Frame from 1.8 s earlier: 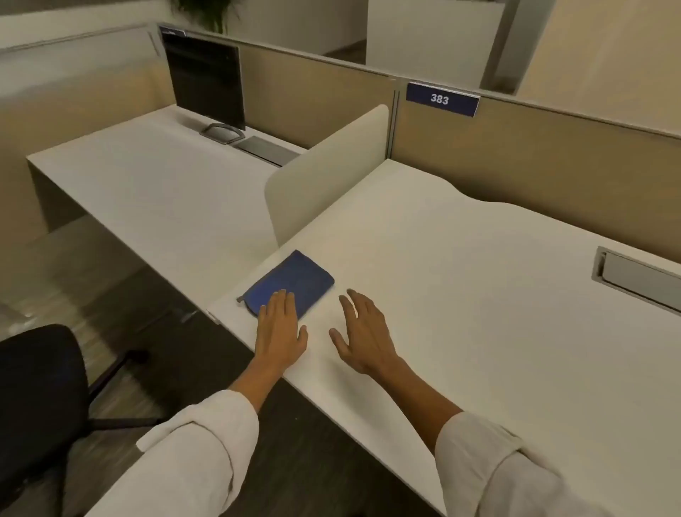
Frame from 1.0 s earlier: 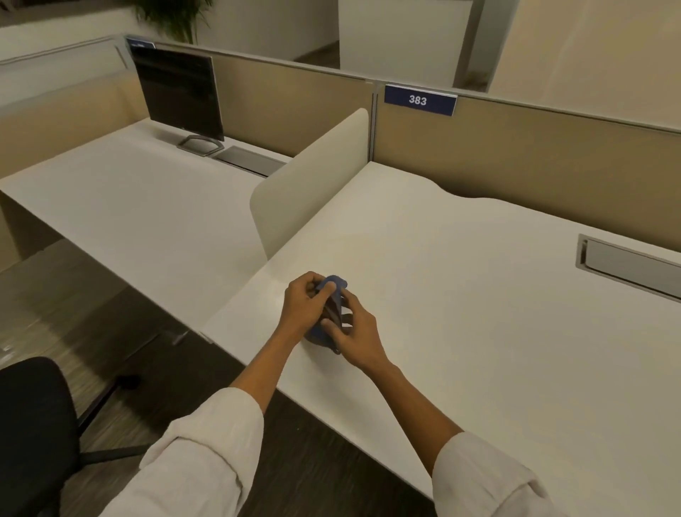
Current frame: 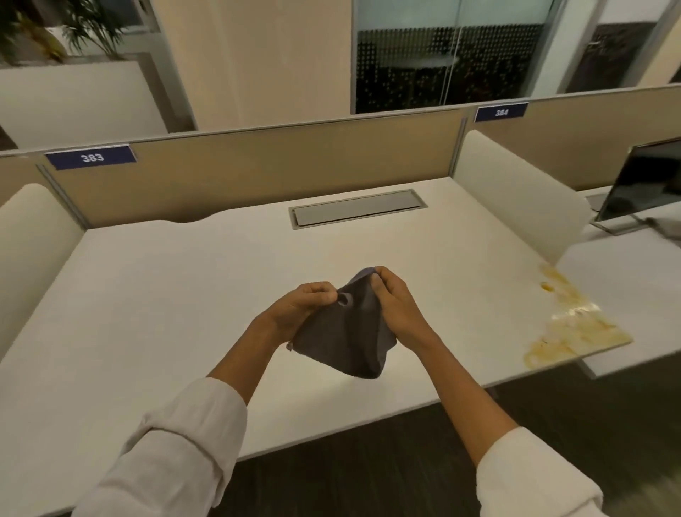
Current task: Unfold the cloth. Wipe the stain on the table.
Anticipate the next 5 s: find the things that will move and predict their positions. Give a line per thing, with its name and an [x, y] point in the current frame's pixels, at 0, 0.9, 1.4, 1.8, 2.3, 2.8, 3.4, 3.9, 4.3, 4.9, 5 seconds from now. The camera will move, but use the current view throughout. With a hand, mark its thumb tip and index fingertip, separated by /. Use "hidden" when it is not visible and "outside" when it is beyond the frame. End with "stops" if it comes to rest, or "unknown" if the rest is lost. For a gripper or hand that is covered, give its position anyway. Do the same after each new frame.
blue and grey cloth: [348, 328] [553, 318] [542, 246] [521, 257] [507, 299] [498, 308] [518, 318] [470, 323] [540, 323] [505, 333] [541, 332]
left hand: [336, 296]/[338, 304] [519, 295]/[504, 287] [494, 235]/[498, 247] [498, 215]/[492, 229] [476, 296]/[455, 293] [462, 310]/[443, 306] [473, 300]/[458, 293] [445, 306]/[425, 300] [474, 307]/[450, 297] [475, 301]/[451, 291] [475, 296]/[451, 287]
right hand: [372, 273]/[356, 275] [540, 232]/[529, 227] [591, 171]/[586, 184] [553, 210]/[559, 216] [502, 273]/[495, 255] [478, 328]/[458, 315] [493, 302]/[521, 294] [449, 323]/[454, 297] [517, 315]/[510, 296] [497, 334]/[484, 315] [521, 330]/[509, 312]

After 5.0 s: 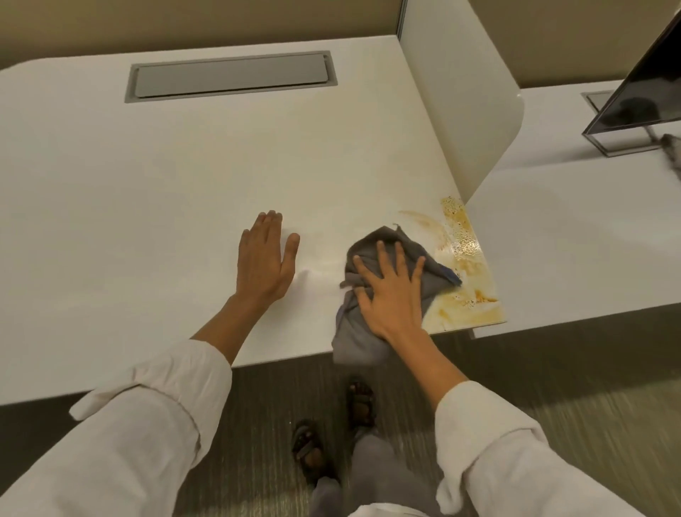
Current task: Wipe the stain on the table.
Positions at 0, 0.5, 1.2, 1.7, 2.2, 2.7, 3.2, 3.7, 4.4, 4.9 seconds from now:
blue and grey cloth: [385, 290] [324, 228] [417, 272] [395, 198] [423, 250] [420, 185] [371, 172] [416, 174] [416, 178] [421, 245]
left hand: [291, 237]/[276, 217] [273, 217]/[264, 202] [328, 224]/[313, 204] [342, 182]/[328, 166] [359, 170]/[345, 156] [365, 139]/[351, 128] [346, 133]/[336, 126] [366, 132]/[356, 123] [371, 140]/[362, 129] [399, 166]/[391, 154]
right hand: [357, 285]/[359, 257] [301, 227]/[304, 201] [392, 262]/[398, 234] [373, 188]/[378, 164] [402, 244]/[403, 214] [405, 166]/[418, 141] [354, 159]/[353, 137] [401, 156]/[407, 132] [412, 157]/[423, 140] [400, 236]/[406, 211]

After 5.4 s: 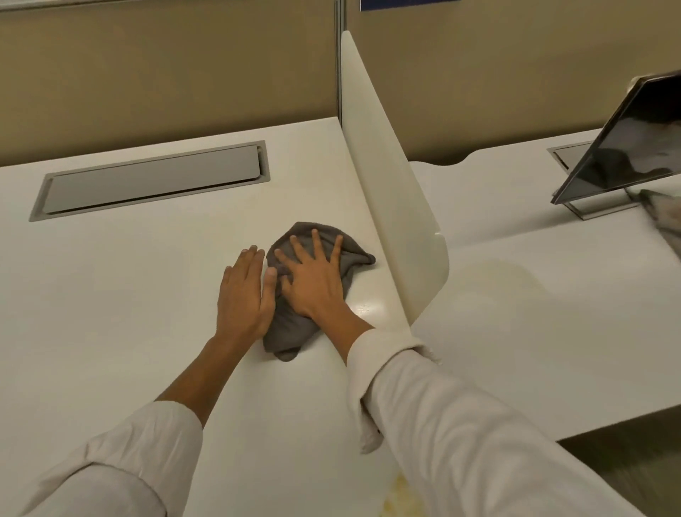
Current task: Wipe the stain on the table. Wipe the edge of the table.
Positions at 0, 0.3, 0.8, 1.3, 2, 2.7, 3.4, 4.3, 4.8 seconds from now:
blue and grey cloth: [309, 286] [335, 283] [391, 387] [384, 443] [427, 472] [539, 497] [470, 384] [400, 340] [410, 374]
left hand: [267, 271]/[259, 252] [286, 284]/[276, 264] [342, 412]/[334, 371] [323, 454]/[315, 405] [353, 433]/[336, 386] [415, 439]/[395, 389] [422, 357]/[403, 340] [401, 335]/[392, 329] [409, 360]/[394, 357]
right hand: [280, 275]/[280, 250] [321, 273]/[329, 248] [375, 374]/[377, 340] [339, 434]/[362, 385] [420, 446]/[431, 406] [591, 484]/[548, 468] [475, 357]/[463, 354] [403, 316]/[400, 331] [415, 357]/[409, 380]

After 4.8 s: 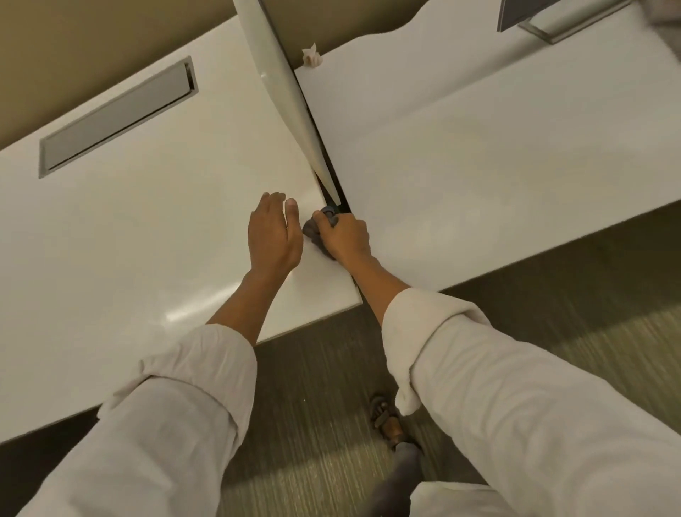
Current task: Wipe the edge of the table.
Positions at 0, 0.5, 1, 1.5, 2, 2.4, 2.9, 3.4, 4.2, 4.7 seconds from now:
blue and grey cloth: [322, 228] [349, 319] [392, 390] [246, 402] [179, 378] [192, 358] [262, 327] [313, 307] [337, 365] [270, 398]
left hand: [285, 202]/[287, 209] [289, 256]/[290, 252] [287, 297]/[288, 273] [223, 323]/[243, 295] [185, 318]/[209, 291] [206, 296]/[233, 273] [242, 284]/[267, 259] [257, 267]/[278, 241] [195, 292]/[220, 260] [214, 318]/[242, 288]
right hand: [318, 211]/[328, 236] [351, 292]/[357, 312] [437, 374]/[408, 370] [280, 401]/[253, 399] [189, 370]/[207, 358] [189, 354]/[223, 361] [263, 324]/[294, 333] [305, 303]/[342, 311] [375, 386]/[373, 365] [306, 404]/[287, 388]

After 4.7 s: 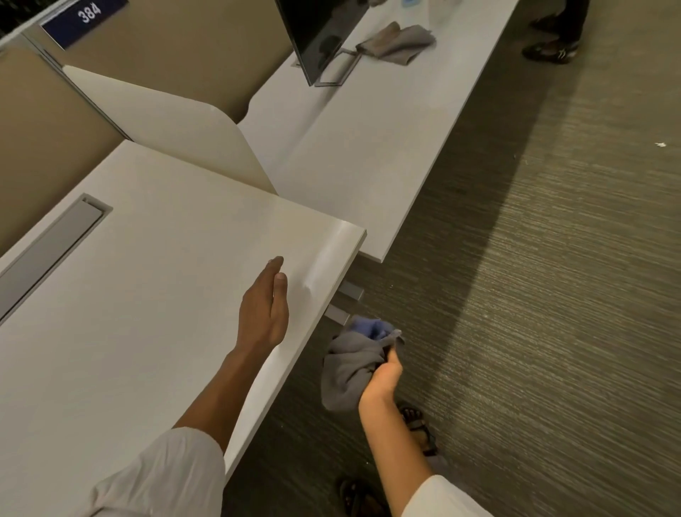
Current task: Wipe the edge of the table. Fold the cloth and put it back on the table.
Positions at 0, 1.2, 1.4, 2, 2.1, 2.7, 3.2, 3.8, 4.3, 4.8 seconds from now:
blue and grey cloth: [356, 360] [390, 250] [380, 277] [342, 344] [335, 365] [306, 425] [379, 427] [446, 451] [406, 431] [389, 453]
left hand: [281, 273]/[280, 258] [308, 249]/[302, 242] [347, 262]/[333, 258] [303, 333]/[304, 337] [301, 348]/[302, 359] [273, 402]/[266, 386] [266, 441]/[272, 437] [358, 393]/[374, 386] [357, 410]/[368, 392] [304, 460]/[331, 446]
right hand: [386, 340]/[364, 333] [411, 213]/[385, 225] [389, 233]/[366, 240] [331, 295]/[320, 307] [327, 314]/[325, 317] [307, 430]/[302, 421] [401, 332]/[403, 341] [382, 381]/[369, 376] [393, 375]/[366, 363] [377, 389]/[355, 384]

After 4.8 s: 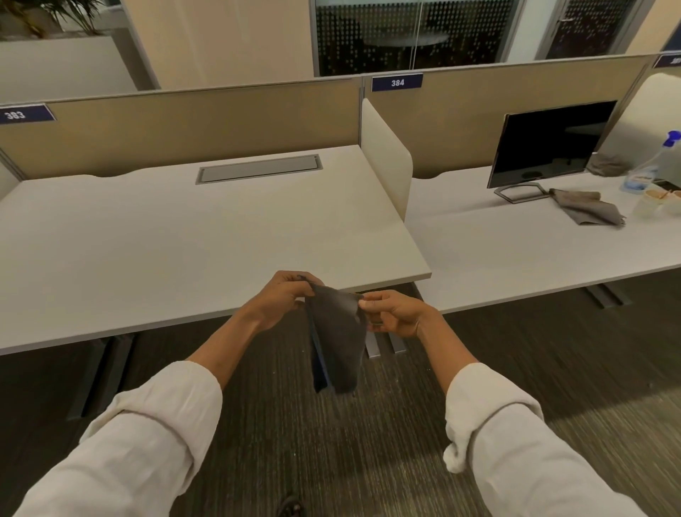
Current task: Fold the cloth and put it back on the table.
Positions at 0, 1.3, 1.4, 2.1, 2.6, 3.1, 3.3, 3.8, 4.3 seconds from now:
blue and grey cloth: [336, 336] [353, 303] [357, 300] [366, 299] [379, 303] [334, 321] [343, 311] [343, 314] [341, 323]
left hand: [309, 292]/[323, 294] [343, 305]/[351, 307] [342, 298]/[349, 303] [354, 294]/[363, 289] [355, 306]/[357, 307] [351, 283]/[353, 281] [335, 281]/[337, 277] [316, 297]/[313, 285] [300, 300]/[302, 291]
right hand: [357, 307]/[351, 305] [371, 245]/[359, 244] [378, 247]/[364, 244] [385, 248]/[361, 253] [396, 260]/[384, 268] [367, 308]/[369, 313] [358, 313]/[369, 309] [372, 284]/[372, 280] [362, 291]/[358, 289]

